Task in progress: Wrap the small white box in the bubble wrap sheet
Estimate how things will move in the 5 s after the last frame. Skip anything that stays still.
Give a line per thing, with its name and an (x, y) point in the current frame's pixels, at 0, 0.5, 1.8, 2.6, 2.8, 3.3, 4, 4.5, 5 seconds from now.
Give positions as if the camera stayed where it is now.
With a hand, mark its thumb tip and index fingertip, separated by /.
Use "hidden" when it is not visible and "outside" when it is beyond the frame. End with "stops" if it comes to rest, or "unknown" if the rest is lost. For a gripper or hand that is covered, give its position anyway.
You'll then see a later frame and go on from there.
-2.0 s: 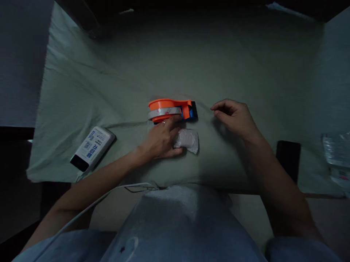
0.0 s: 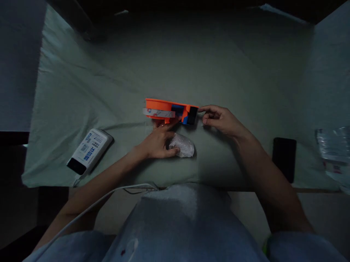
orange and blue tape dispenser: (170, 112) (163, 107) (160, 99) (133, 80) stops
bubble wrap sheet: (182, 146) (187, 139) (180, 131) (163, 119) (176, 120) (185, 119) (188, 119) (189, 121) (192, 127)
left hand: (177, 150)/(171, 145) (183, 147)/(180, 131) (178, 136)/(173, 130) (161, 121)/(160, 123) (177, 124)/(174, 123) (188, 126)/(183, 123) (186, 132)/(180, 127) (187, 129)/(183, 127) (189, 129)/(186, 135)
right hand: (203, 122)/(197, 111) (195, 116)/(191, 108) (201, 106)/(199, 97) (213, 113)/(216, 105) (197, 131)/(200, 123) (192, 127)/(198, 127) (192, 127)/(198, 128) (191, 129)/(201, 131) (198, 141)/(204, 112)

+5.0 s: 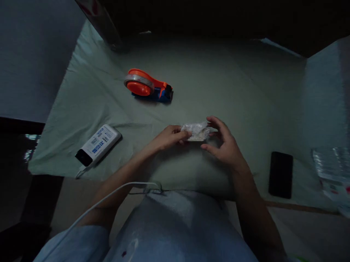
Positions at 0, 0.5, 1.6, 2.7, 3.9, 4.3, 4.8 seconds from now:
left hand: (193, 133)/(189, 139) (181, 139)/(183, 117) (191, 142)/(198, 124) (186, 147)/(199, 124) (185, 130)/(185, 129) (175, 132)/(172, 117) (182, 141)/(181, 153)
right hand: (201, 145)/(208, 119) (203, 145)/(211, 120) (207, 137)/(200, 131) (208, 123)/(208, 124) (205, 129)/(210, 119) (216, 134)/(223, 118) (207, 155)/(206, 151)

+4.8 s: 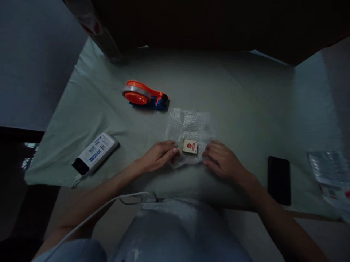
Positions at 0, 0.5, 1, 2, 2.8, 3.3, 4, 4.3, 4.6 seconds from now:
bubble wrap sheet: (190, 136) (188, 141) (186, 139) (187, 144) (190, 144) (191, 144) (193, 142) stops
small white box with red logo: (190, 147) (190, 147) (198, 143) (233, 138) (233, 138) (233, 138) (195, 141) (194, 142) (192, 145)
left hand: (177, 149)/(176, 160) (180, 171)/(183, 168) (190, 160)/(188, 145) (189, 133)/(195, 122) (196, 169)/(194, 140) (189, 176)/(193, 155) (205, 179)/(206, 158) (196, 178)/(201, 165) (193, 175)/(199, 167)
right hand: (202, 162)/(201, 157) (200, 163)/(200, 155) (195, 148)/(197, 137) (191, 135)/(188, 122) (202, 165)/(204, 159) (202, 172)/(201, 156) (194, 149)/(189, 134) (192, 149)/(188, 134) (192, 150)/(187, 137)

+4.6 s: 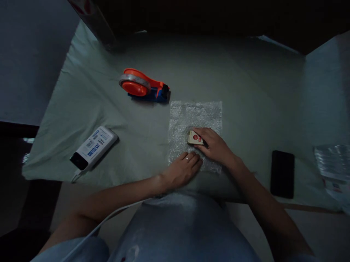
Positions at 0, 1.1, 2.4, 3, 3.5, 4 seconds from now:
bubble wrap sheet: (195, 135) (197, 124) stops
left hand: (197, 169)/(203, 161) (187, 141)/(188, 141) (190, 133)/(190, 133) (192, 153)/(201, 145) (191, 149)/(199, 143) (193, 145)/(196, 140)
right hand: (196, 144)/(191, 130) (214, 145)/(212, 148) (199, 145)/(197, 140) stops

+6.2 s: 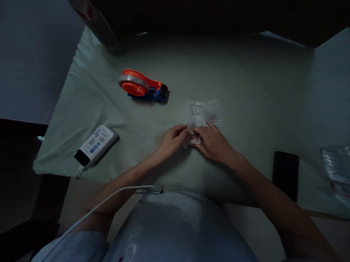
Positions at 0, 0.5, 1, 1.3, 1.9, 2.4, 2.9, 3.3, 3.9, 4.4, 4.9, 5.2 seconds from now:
bubble wrap sheet: (202, 122) (203, 121) (203, 125) (204, 124) (193, 123) (193, 124) (193, 122) (193, 123) (193, 126) (191, 125) (194, 125) (192, 121)
left hand: (188, 131)/(191, 129) (194, 143)/(196, 143) (194, 145)/(198, 143) (194, 146)/(198, 143) (195, 146)/(198, 144) (188, 145)/(194, 144) (191, 144)/(197, 133) (191, 145)/(196, 126) (191, 144)/(194, 130) (183, 120)/(180, 116) (190, 115)/(188, 113) (186, 149)/(199, 132)
right hand: (195, 144)/(189, 133) (196, 146)/(190, 130) (212, 139)/(219, 131) (212, 137)/(216, 141) (201, 135)/(196, 135) (198, 142)/(195, 137) (197, 142)/(196, 144) (193, 146)/(192, 140) (197, 151)/(192, 144) (198, 145)/(191, 141) stops

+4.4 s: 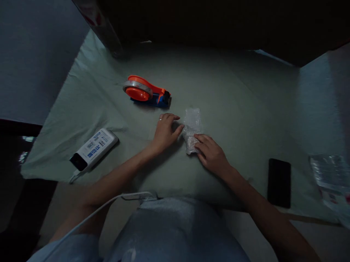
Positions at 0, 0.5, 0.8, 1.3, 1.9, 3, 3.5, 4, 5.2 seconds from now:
bubble wrap sheet: (192, 131) (195, 132) (193, 128) (196, 127) (197, 121) (193, 130) (195, 140) (192, 144) (195, 135)
small white box with red logo: (192, 144) (192, 145) (194, 141) (197, 136) (198, 123) (193, 135) (196, 142) (192, 142) (194, 137)
left hand: (184, 126)/(181, 122) (190, 121)/(189, 120) (187, 155)/(200, 139) (195, 136)/(193, 127) (194, 127)/(194, 123) (194, 131)/(192, 130) (197, 149)/(192, 136) (195, 150)/(193, 140) (192, 144)/(194, 122)
right hand: (198, 151)/(191, 147) (199, 151)/(193, 147) (199, 150)/(193, 146) (194, 144)/(194, 128) (195, 129)/(196, 117) (197, 144)/(194, 132) (199, 128)/(198, 125) (199, 133)/(198, 134) (197, 148)/(202, 121)

